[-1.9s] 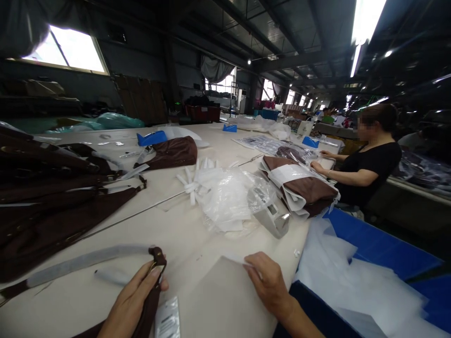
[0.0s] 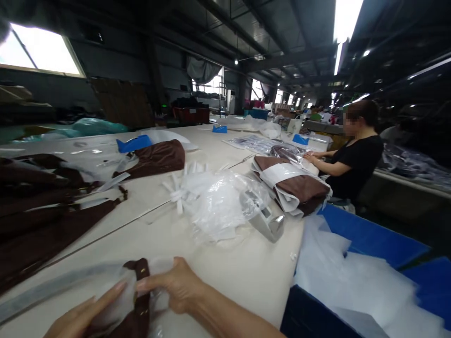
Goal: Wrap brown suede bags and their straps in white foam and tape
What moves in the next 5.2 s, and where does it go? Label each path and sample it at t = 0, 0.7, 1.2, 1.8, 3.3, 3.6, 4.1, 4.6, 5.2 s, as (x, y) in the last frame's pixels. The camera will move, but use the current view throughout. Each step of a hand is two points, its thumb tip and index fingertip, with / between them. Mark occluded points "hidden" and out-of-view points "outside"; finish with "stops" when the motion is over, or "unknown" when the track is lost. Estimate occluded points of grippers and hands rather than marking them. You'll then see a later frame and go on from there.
brown suede shoulder bag: (127, 329) (138, 282) outside hidden hidden hidden outside hidden outside
small white foam sheet: (141, 282) (139, 270) (131, 286) (117, 304) (109, 310) (111, 310) (124, 299) (105, 313) (133, 301)
right hand: (127, 294)/(138, 273) (132, 301)/(134, 277) (128, 300)/(144, 284) (144, 290)/(131, 293) (133, 281)/(134, 300) (127, 285)/(125, 301) (125, 289)/(123, 300) (107, 326)/(118, 330) (129, 281)/(128, 310)

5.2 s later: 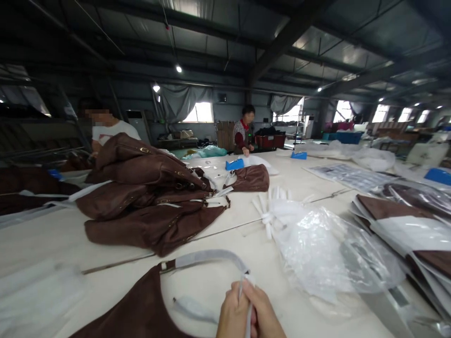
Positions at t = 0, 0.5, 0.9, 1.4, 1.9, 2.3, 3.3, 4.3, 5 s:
brown suede shoulder bag: (137, 319) (141, 321) (155, 329) (201, 292) (199, 272) (174, 296) outside outside outside
small white foam sheet: (247, 300) (260, 305) (268, 319) (283, 318) (281, 318) (277, 322) (277, 322) (277, 328) (266, 324)
strip of clear tape: hidden hidden hidden hidden (441, 295) (417, 304) outside (280, 324) (270, 321)
left hand: (251, 284)/(252, 296) (265, 300)/(263, 285) (274, 308)/(272, 304) (284, 320)/(272, 322) (283, 321)/(275, 332) (280, 324)/(277, 335) (281, 327)/outside (276, 321)/outside (268, 314)/outside
right hand: (247, 280)/(243, 306) (262, 282)/(248, 289) (278, 287)/(258, 285) (289, 291)/(273, 296) (444, 296)/(444, 307) (417, 304)/(438, 323) outside (285, 325)/outside (277, 327)/(280, 337)

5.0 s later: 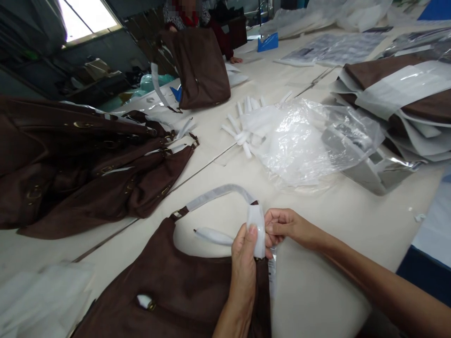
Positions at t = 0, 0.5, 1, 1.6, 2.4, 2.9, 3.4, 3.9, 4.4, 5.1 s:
brown suede shoulder bag: (169, 300) (139, 270) (133, 320) outside outside (197, 334) outside outside outside outside
small white foam sheet: (256, 229) (258, 222) (262, 228) (275, 239) (325, 263) stops
small white foam sheet: hidden hidden hidden hidden hidden hidden (316, 156) (331, 238) (239, 257) (217, 247)
right hand: (265, 229)/(269, 231) (262, 225)/(262, 232) (256, 225)/(258, 226) (276, 226)/(292, 239) (227, 201)/(226, 187) (310, 199)/(296, 193) (316, 164)/(301, 158) (360, 261)/(365, 257) (245, 266)/(237, 250) (226, 265)/(227, 251)

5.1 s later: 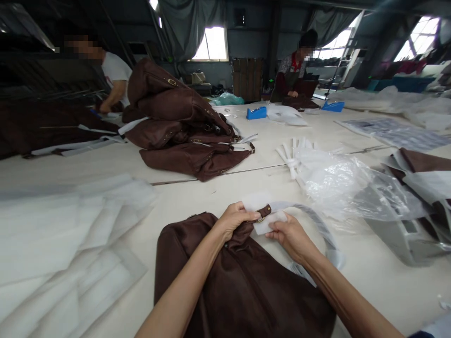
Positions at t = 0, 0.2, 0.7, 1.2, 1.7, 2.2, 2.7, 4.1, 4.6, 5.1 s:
brown suede shoulder bag: (236, 286) (240, 289) (237, 294) (235, 283) (233, 282) (229, 279) (233, 270) hidden hidden (272, 260)
strip of clear tape: hidden hidden hidden hidden hidden hidden hidden (428, 224) outside (446, 281)
left hand: (263, 216)/(259, 208) (265, 219)/(264, 210) (267, 220)/(264, 218) (270, 222)/(268, 211) (269, 224)/(271, 214) (265, 218)/(263, 211) (254, 221)/(261, 219) unknown
right hand: (269, 225)/(268, 219) (277, 238)/(278, 222) (275, 219)/(275, 222) (272, 209)/(277, 215) (288, 226)/(267, 198) (275, 219)/(266, 209) (276, 219)/(271, 224) (427, 220)/(437, 231) outside (448, 268)/outside

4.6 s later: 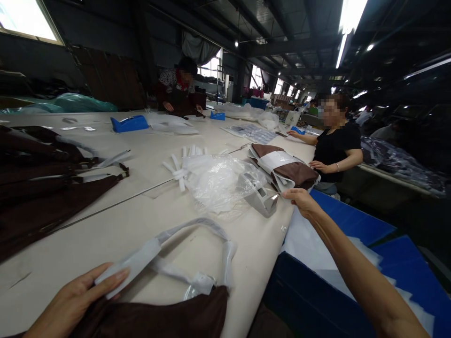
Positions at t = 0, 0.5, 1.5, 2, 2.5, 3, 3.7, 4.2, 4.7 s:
brown suede shoulder bag: hidden (151, 328) outside outside outside outside outside outside outside
small white foam sheet: (228, 265) (228, 265) (228, 265) (228, 265) (228, 265) (228, 265) (228, 265) (221, 268) (220, 253)
small white foam sheet: hidden (124, 269) (116, 275) (107, 277) (111, 274) (115, 272) (120, 267) (118, 257) (100, 257)
strip of clear tape: (278, 195) (281, 225) (117, 279) (108, 278) (112, 274) (115, 272) (120, 267) hidden hidden
right hand: (280, 196)/(284, 199) (280, 216)/(286, 221) (119, 285)/(135, 287) (112, 284)/(116, 281) (113, 275)/(120, 274) (123, 268)/(114, 277) (111, 254)/(116, 272) (213, 293)/(224, 317) (194, 331)/(187, 333)

